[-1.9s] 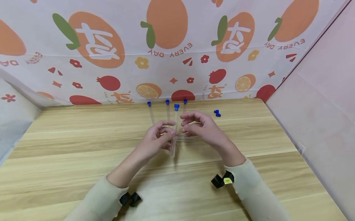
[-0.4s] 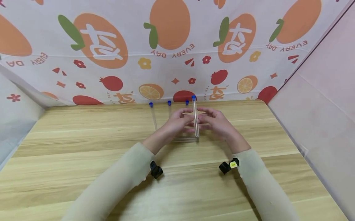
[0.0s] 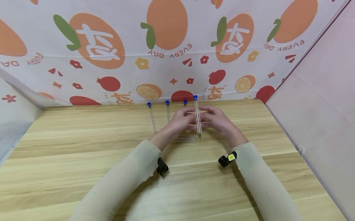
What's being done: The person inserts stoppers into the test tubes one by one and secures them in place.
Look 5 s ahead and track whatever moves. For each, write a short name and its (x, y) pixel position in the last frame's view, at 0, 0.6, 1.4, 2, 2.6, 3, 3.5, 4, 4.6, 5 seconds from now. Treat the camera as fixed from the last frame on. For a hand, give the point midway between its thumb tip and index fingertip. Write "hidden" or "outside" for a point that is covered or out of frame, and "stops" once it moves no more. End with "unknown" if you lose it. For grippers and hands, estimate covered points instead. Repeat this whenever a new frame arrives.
left hand: (187, 112) (188, 112) (189, 113) (189, 112) (187, 110) (178, 117) (168, 129) (166, 143) (163, 144) (163, 146)
right hand: (190, 111) (190, 111) (190, 113) (191, 113) (192, 111) (208, 106) (215, 108) (209, 117) stops

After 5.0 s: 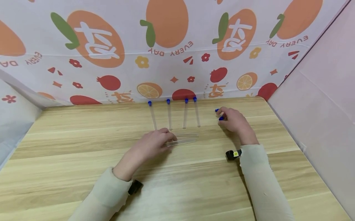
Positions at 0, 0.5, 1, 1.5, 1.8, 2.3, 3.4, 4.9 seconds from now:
clear test tube: (178, 143) (177, 147) (176, 151) (177, 150) (178, 145) (181, 139) (182, 130) (179, 133)
small blue stopper: (221, 118) (221, 121) (219, 122) (217, 120) (213, 116) (209, 110) (199, 111) (192, 112)
left hand: (164, 146) (161, 151) (159, 151) (160, 150) (161, 146) (166, 142) (166, 137) (170, 137)
right hand: (209, 118) (209, 123) (209, 125) (205, 122) (202, 118) (198, 110) (190, 109) (183, 109)

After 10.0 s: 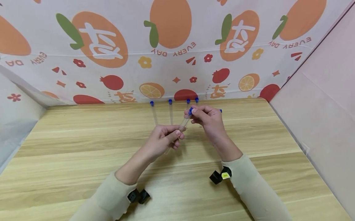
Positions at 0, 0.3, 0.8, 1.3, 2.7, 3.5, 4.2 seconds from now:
clear test tube: (178, 133) (178, 132) (178, 133) (177, 134) (177, 136) (169, 128) (161, 123)
small blue stopper: (191, 112) (190, 112) (192, 112) (192, 116) (188, 111) (177, 103) (163, 100)
left hand: (174, 131) (174, 131) (175, 131) (174, 132) (172, 132) (163, 122) (152, 118)
right hand: (182, 111) (181, 112) (183, 110) (184, 116) (180, 110) (171, 114) (157, 118)

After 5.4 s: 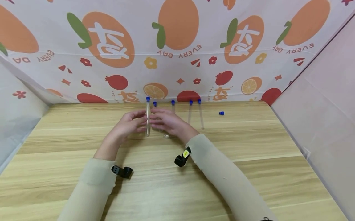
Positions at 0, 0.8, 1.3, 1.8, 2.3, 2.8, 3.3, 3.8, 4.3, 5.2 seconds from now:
clear test tube: (179, 137) (179, 137) (179, 137) (179, 137) (179, 137) (186, 139) (185, 142) (182, 145) (180, 149) (181, 130)
small blue stopper: (221, 114) (221, 114) (221, 114) (221, 114) (221, 114) (221, 114) (222, 113) (222, 113) (221, 115) (211, 110)
left hand: (136, 114) (136, 114) (138, 111) (162, 123) (172, 136) (172, 142) (168, 145) (164, 146) (163, 147) (167, 134)
right hand: (141, 113) (140, 112) (155, 106) (192, 104) (211, 107) (211, 111) (211, 113) (212, 114) (211, 116) (200, 109)

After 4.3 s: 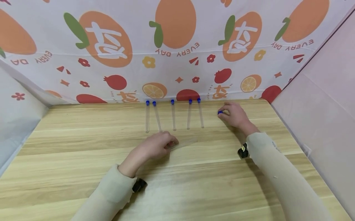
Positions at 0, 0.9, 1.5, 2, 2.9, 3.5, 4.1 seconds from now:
clear test tube: (180, 146) (180, 127) (186, 124) (188, 125) (187, 125) (186, 131) (186, 130)
small blue stopper: (220, 112) (210, 107) (209, 105) (204, 108) (203, 108) (199, 109) (199, 108)
left hand: (163, 146) (167, 133) (170, 132) (172, 133) (176, 131) (179, 133) (179, 131)
right hand: (210, 114) (199, 107) (201, 104) (195, 106) (195, 105) (193, 107) (193, 107)

